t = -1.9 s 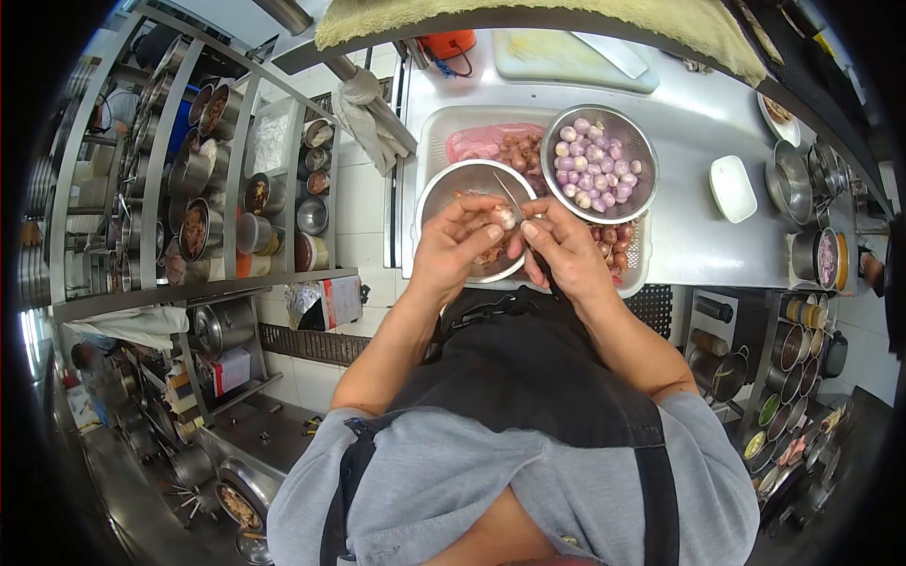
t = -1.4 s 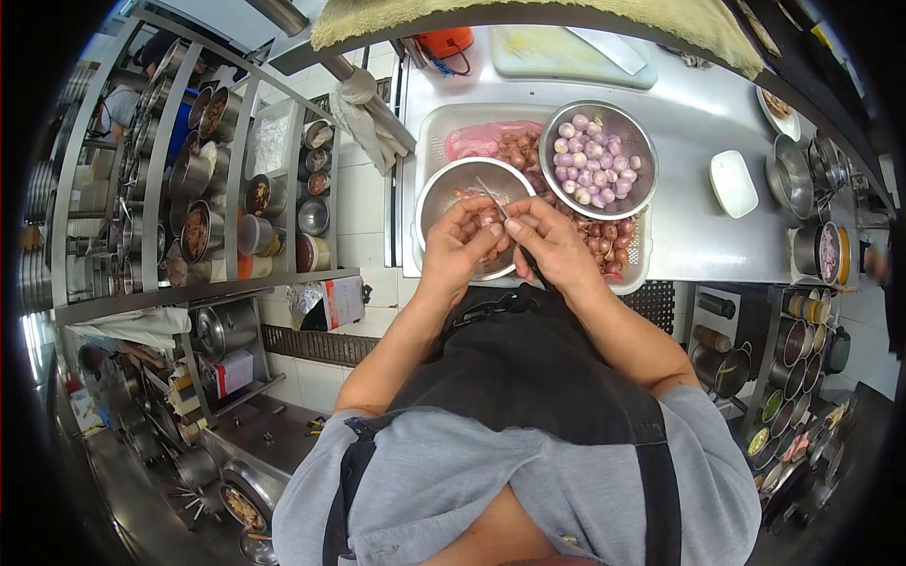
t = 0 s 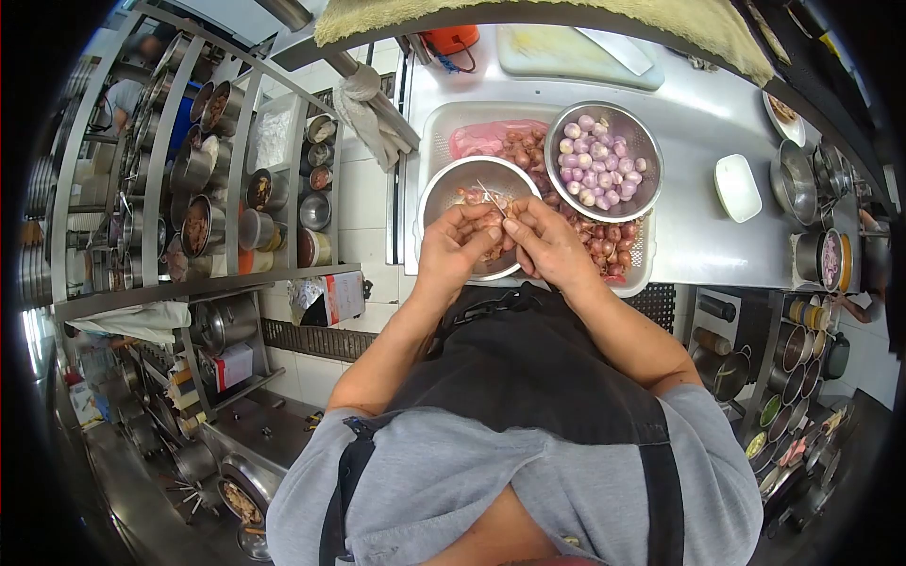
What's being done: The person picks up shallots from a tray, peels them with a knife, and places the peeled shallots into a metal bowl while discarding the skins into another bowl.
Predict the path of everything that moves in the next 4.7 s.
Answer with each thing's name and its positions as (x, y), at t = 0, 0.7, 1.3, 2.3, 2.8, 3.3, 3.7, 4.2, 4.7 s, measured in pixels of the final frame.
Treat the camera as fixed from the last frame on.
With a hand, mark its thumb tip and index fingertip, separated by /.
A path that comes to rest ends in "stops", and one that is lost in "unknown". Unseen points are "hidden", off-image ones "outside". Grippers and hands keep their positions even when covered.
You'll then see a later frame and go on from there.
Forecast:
small purple shallot: (494, 226) (491, 214) (481, 212) (498, 212) (499, 209) (503, 212) (500, 213) stops
left hand: (495, 225)/(492, 204) (488, 217)/(480, 189) (476, 212)/(479, 197) (495, 209)/(498, 198) (499, 206)/(497, 196) (499, 212)/(501, 199) (493, 215)/(501, 199) (495, 219)/(500, 202) (497, 223)/(501, 201)
right hand: (509, 218)/(504, 213) (521, 211)/(516, 211) (517, 229)/(508, 198) (515, 223)/(511, 193) (517, 223)/(515, 194) (525, 223)/(518, 201) (526, 228)/(518, 205) (520, 232)/(513, 197) (518, 232)/(508, 209)

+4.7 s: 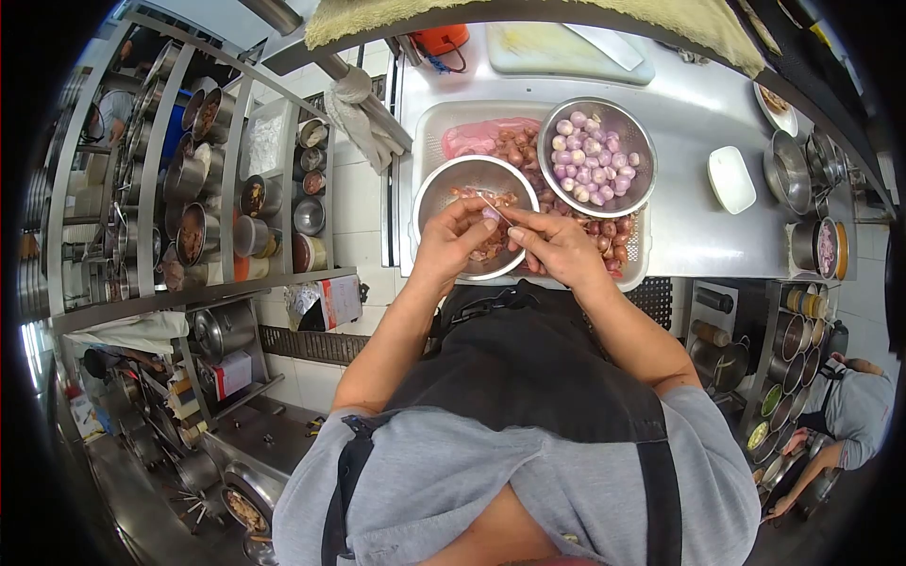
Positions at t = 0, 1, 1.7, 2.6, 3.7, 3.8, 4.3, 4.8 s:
left hand: (493, 221)/(496, 200) (483, 216)/(493, 199) (484, 222)/(489, 207) (486, 217)/(490, 200) (487, 215)/(485, 198) (486, 215)/(485, 198) (492, 218)/(484, 200) (477, 210)/(485, 194)

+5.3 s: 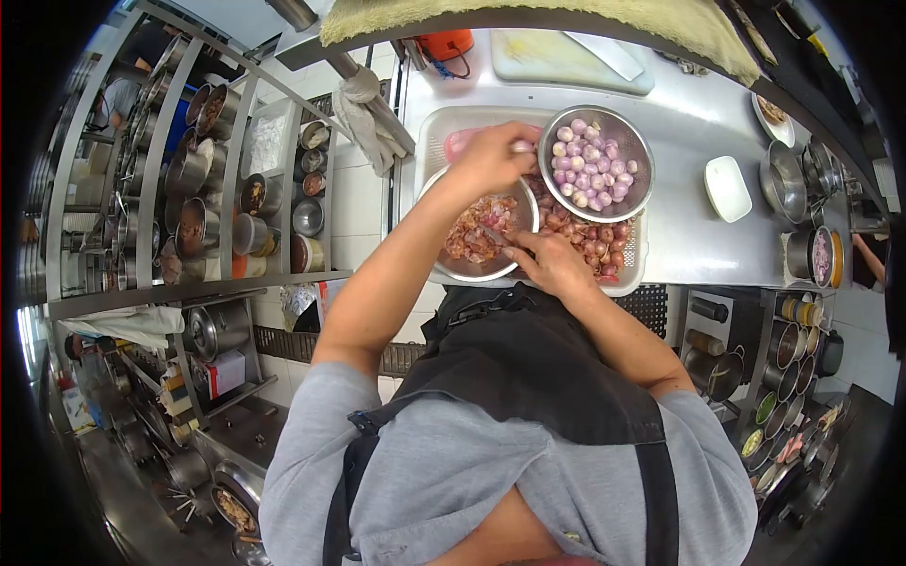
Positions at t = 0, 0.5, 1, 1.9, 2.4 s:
small black-handled paring knife: (510, 243) (537, 248) (547, 238) (515, 224) (509, 222)
small reddish-brown shallot: hidden hidden (485, 136) (490, 200) (491, 210)
left hand: (524, 154)/(535, 126) (469, 152)/(467, 156) (483, 143)/(484, 134) (480, 202)/(484, 184) (488, 213)/(490, 199)
right hand: (512, 248)/(511, 233) (538, 258)/(541, 245) (548, 246)/(549, 238) (515, 235)/(510, 199) (513, 229)/(505, 200)

